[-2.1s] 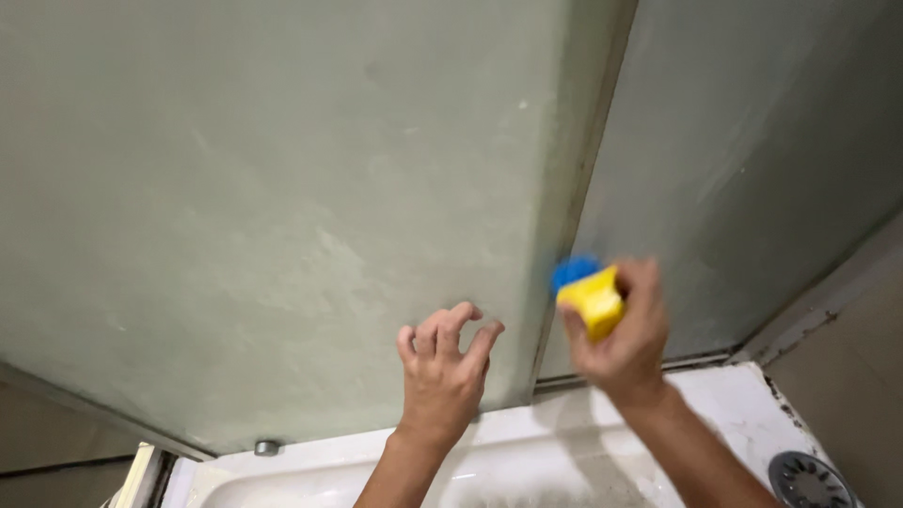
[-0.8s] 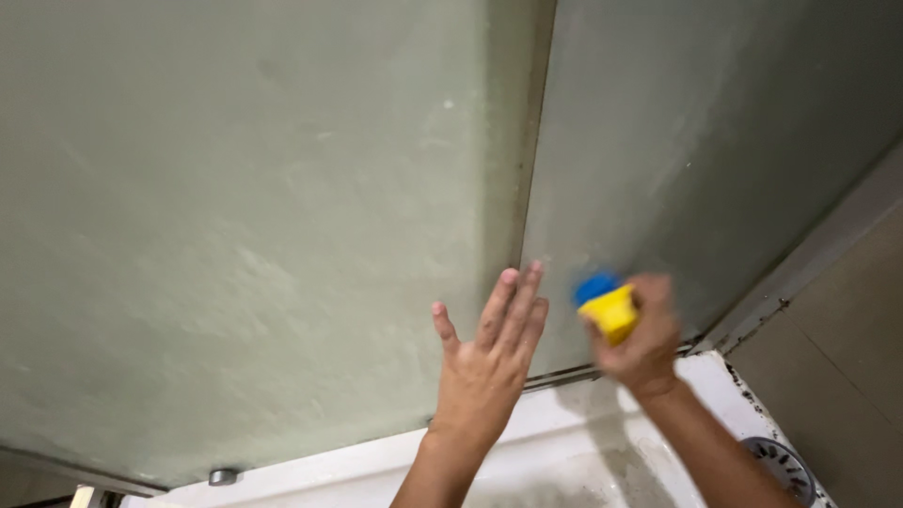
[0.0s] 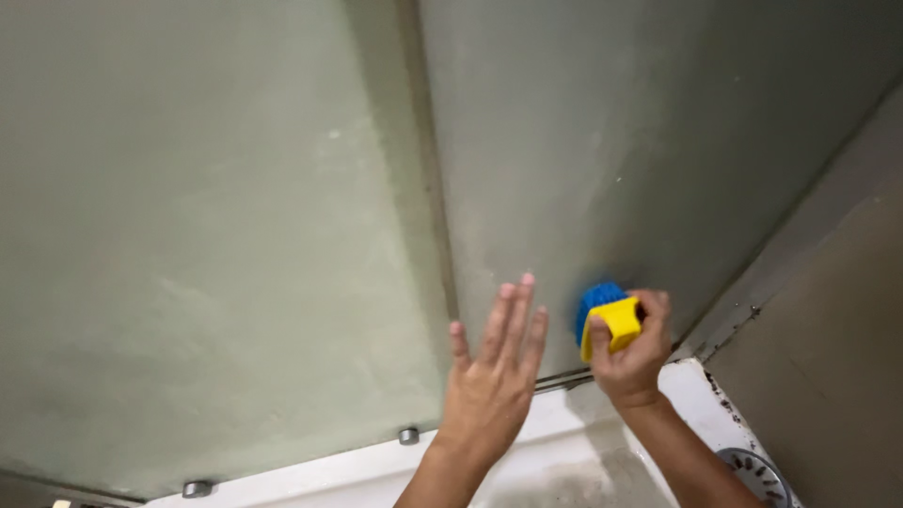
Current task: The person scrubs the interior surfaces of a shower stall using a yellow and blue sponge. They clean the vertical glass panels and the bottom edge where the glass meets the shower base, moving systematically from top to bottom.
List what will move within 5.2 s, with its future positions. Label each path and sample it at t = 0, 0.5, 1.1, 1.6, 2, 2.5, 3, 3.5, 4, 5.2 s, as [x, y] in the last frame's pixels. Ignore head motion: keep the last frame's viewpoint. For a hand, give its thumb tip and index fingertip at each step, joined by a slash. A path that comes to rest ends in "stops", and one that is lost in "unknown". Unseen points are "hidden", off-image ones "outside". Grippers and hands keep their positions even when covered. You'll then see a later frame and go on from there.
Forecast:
yellow and blue scrub brush: [607, 319] [657, 311] [695, 287] [655, 320] [718, 268] [751, 287] [753, 300] [746, 292] [725, 305] [790, 263]
left hand: [515, 358]/[534, 306] [551, 319]/[603, 253] [565, 320]/[626, 255] [549, 318]/[625, 257] [584, 324]/[651, 257] [632, 322]/[661, 257] [671, 338]/[697, 279] [692, 352]/[738, 309] [651, 337]/[679, 294] [625, 350]/[655, 310]
right hand: [597, 307]/[633, 287] [647, 301]/[681, 285] [688, 278]/[740, 256] [639, 299]/[685, 279] [708, 255]/[760, 238] [753, 260]/[797, 256] [751, 258]/[799, 269] [794, 246]/[811, 271] [760, 267]/[776, 289] [890, 250]/[850, 229]

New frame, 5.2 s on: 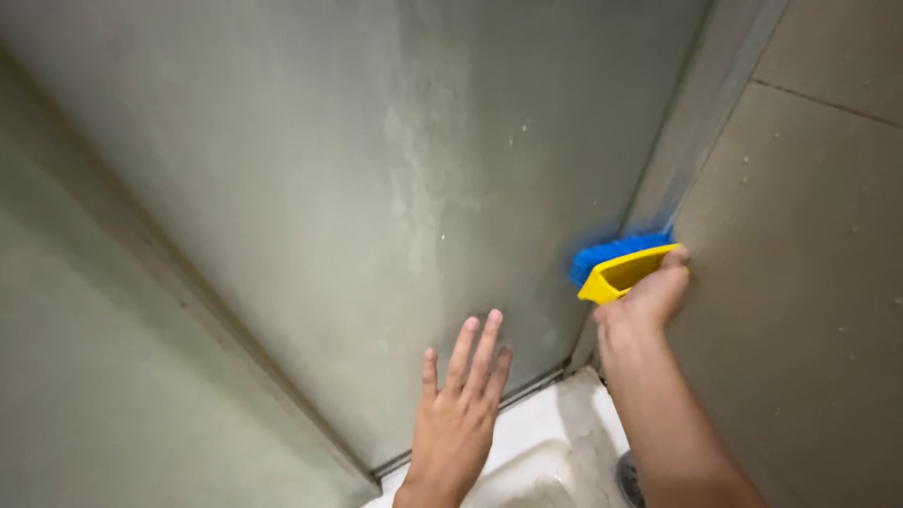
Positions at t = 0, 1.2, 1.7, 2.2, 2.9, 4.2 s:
yellow and blue scrub brush: [621, 267] [605, 305] [543, 368] [519, 415] [544, 394] [515, 412]
left hand: [483, 394]/[501, 347] [495, 399]/[506, 354] [493, 402]/[503, 374] [468, 445]/[480, 409] [429, 466]/[436, 445] [392, 412]/[413, 379]
right hand: [687, 241]/[655, 228] [618, 278]/[646, 284] [545, 357]/[571, 359] [511, 391]/[536, 391] [525, 383]/[559, 384] [497, 397]/[528, 394]

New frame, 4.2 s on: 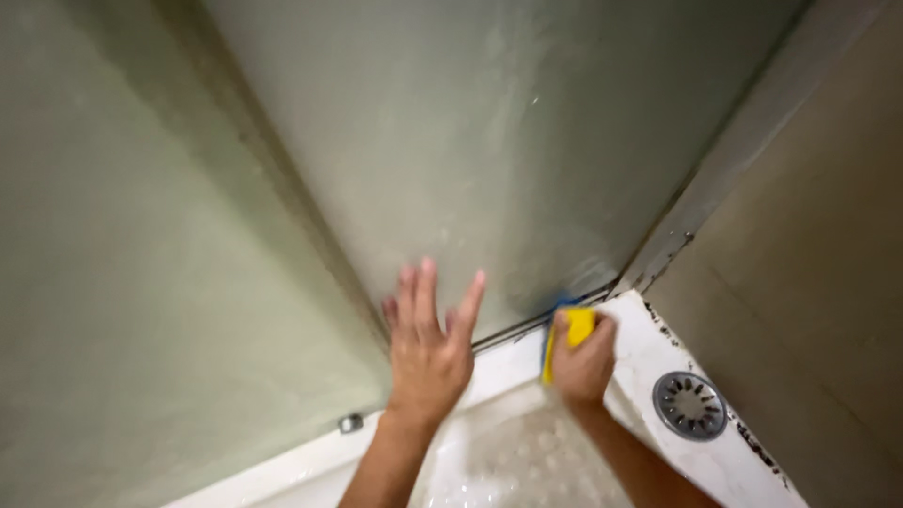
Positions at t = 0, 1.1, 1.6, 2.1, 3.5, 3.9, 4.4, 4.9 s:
yellow and blue scrub brush: [569, 332] [464, 370] [473, 361] [462, 367] [491, 358] [501, 355] [577, 318] [581, 342]
left hand: [448, 314]/[477, 278] [376, 331]/[432, 279] [388, 369]/[419, 326] [382, 383]/[388, 344] [411, 369]/[428, 329] [420, 364]/[435, 328] [485, 373]/[505, 327] [518, 405]/[521, 376]
right hand: [551, 315]/[583, 314] [461, 351]/[492, 331] [463, 352]/[495, 344] [432, 366]/[463, 350] [465, 355]/[500, 341] [489, 347]/[521, 335] [554, 315]/[593, 303] [555, 325]/[589, 321]

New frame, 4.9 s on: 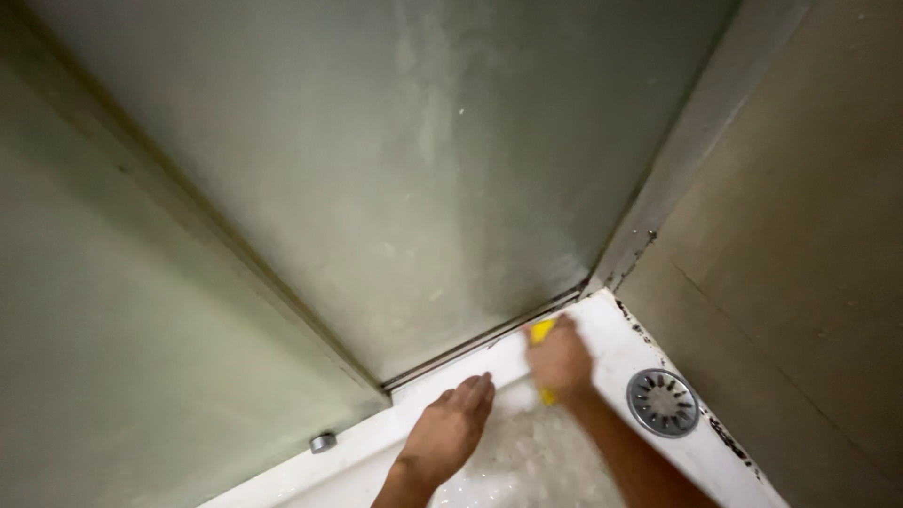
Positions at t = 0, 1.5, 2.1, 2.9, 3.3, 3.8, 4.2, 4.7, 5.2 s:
yellow and blue scrub brush: [543, 346] [550, 345] [562, 335] [568, 323] [559, 334] [544, 352] [555, 326] [552, 319] [532, 327]
left hand: [479, 414]/[483, 383] [456, 405]/[474, 369] [454, 407]/[468, 364] [456, 400]/[468, 363] [453, 401]/[467, 364] [452, 401]/[469, 362] [460, 388]/[470, 359] [463, 389]/[466, 364] [459, 390]/[460, 371]
right hand: [517, 330]/[552, 325] [554, 309]/[563, 330] [544, 322]/[541, 309] [574, 338]/[555, 312] [577, 337]/[561, 312] [545, 370]/[532, 342] [557, 350]/[550, 331] [546, 343]/[529, 332] [536, 351]/[529, 336]

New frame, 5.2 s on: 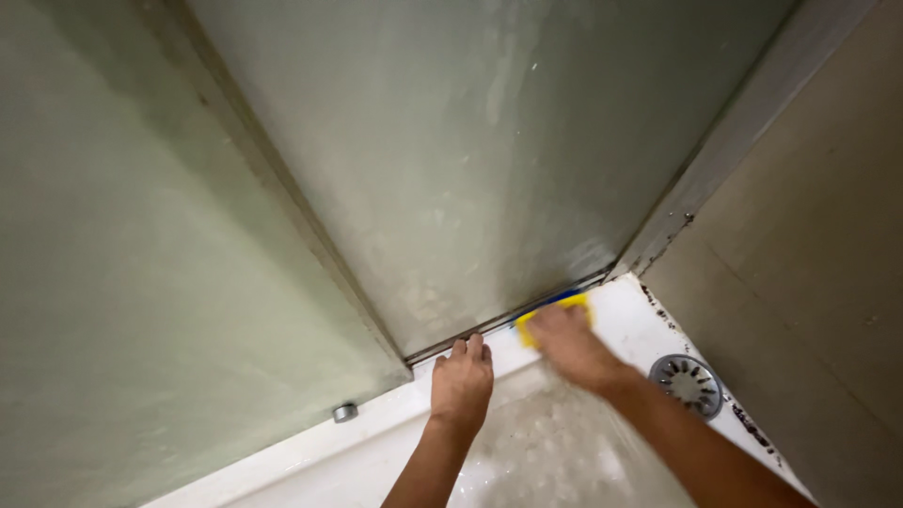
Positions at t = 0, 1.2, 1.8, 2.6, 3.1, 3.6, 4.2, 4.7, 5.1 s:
yellow and blue scrub brush: [552, 315] [559, 313] [567, 304] [544, 312] [550, 310] [596, 295] [586, 301] [577, 301] [589, 295]
right hand: [555, 339]/[547, 324] [545, 340]/[548, 327] [548, 334]/[552, 321] [534, 343]/[535, 330] [538, 341]/[540, 328] [561, 323]/[567, 311] [556, 329]/[560, 314] [555, 329]/[553, 325] [562, 326]/[564, 313]

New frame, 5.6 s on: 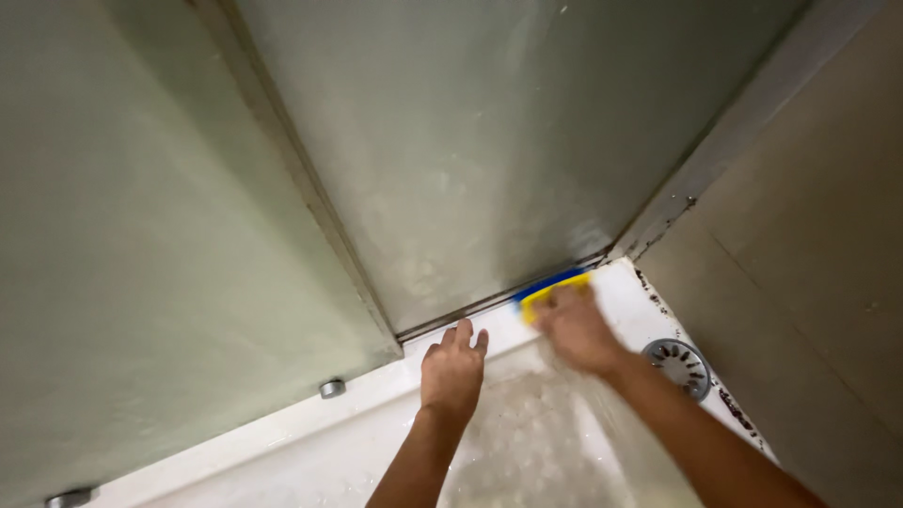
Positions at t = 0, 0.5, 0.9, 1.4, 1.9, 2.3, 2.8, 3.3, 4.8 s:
yellow and blue scrub brush: [553, 294] [534, 300] [539, 299] [519, 308] [498, 316] [483, 322] [568, 287] [601, 278] [602, 283]
left hand: [468, 359]/[481, 332] [470, 355]/[482, 332] [471, 356]/[483, 331] [473, 359]/[481, 334] [427, 385]/[436, 364] [437, 364]/[437, 361] [436, 363]/[439, 357] [453, 350]/[448, 350] [468, 346]/[454, 345]
right hand: [538, 323]/[539, 312] [539, 329]/[538, 322] [529, 328]/[532, 320] [524, 335]/[521, 330] [485, 345]/[483, 333] [481, 353]/[477, 343] [538, 314]/[540, 315] [573, 296]/[577, 291] [564, 309]/[566, 304]

